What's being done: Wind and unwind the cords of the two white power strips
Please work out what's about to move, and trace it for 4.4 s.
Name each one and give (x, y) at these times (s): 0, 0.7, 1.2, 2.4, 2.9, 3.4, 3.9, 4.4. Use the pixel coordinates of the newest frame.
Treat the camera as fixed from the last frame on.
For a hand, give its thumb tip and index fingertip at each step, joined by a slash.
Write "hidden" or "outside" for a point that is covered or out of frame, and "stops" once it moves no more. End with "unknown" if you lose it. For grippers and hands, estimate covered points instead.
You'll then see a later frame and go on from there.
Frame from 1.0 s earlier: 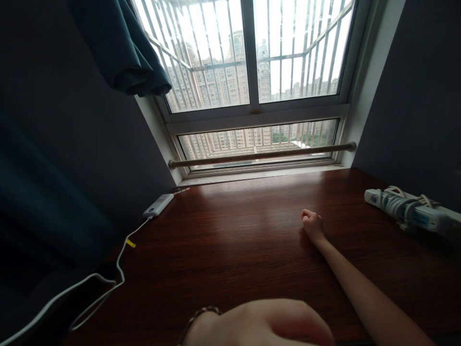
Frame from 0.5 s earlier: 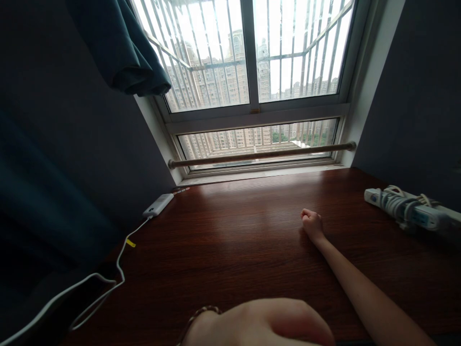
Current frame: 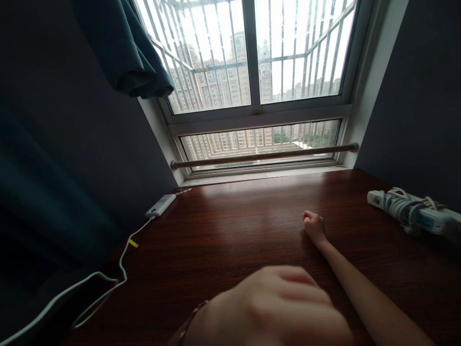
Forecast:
left hand: (327, 326)/(315, 332) (223, 213)/(223, 205) (217, 209)/(212, 199) (268, 231)/(273, 219) (269, 233)/(273, 222) (246, 225)/(233, 212) (253, 223)/(241, 212) (267, 229)/(269, 225)
right hand: (307, 219)/(304, 222) (306, 219)/(305, 223) (307, 219)/(305, 223) (281, 221)/(278, 218) (282, 219)/(282, 220) (285, 216)/(284, 218) (285, 216)/(285, 219) (280, 223)/(277, 224)

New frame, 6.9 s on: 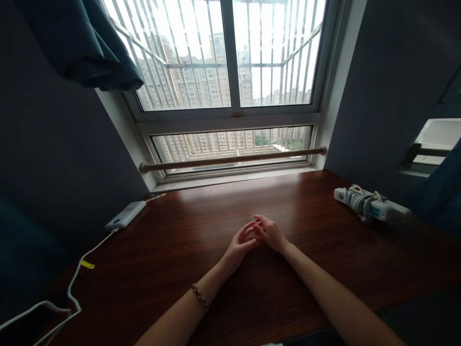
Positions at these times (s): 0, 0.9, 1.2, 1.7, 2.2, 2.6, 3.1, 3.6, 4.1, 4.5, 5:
left hand: (256, 243)/(256, 223) (259, 240)/(261, 233) stops
right hand: (256, 226)/(255, 222) (258, 233)/(262, 239) (257, 234)/(262, 239) (259, 233)/(260, 237) (258, 234)/(261, 239) stops

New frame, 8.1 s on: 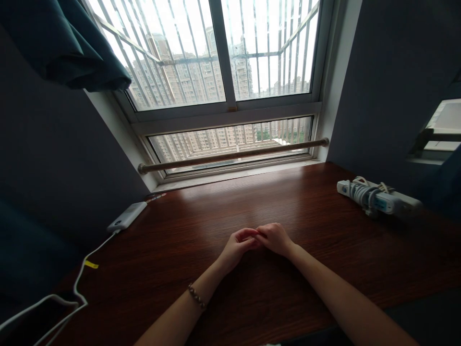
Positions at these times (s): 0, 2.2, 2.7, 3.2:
left hand: (257, 241)/(257, 234) outside (30, 343)/outside outside

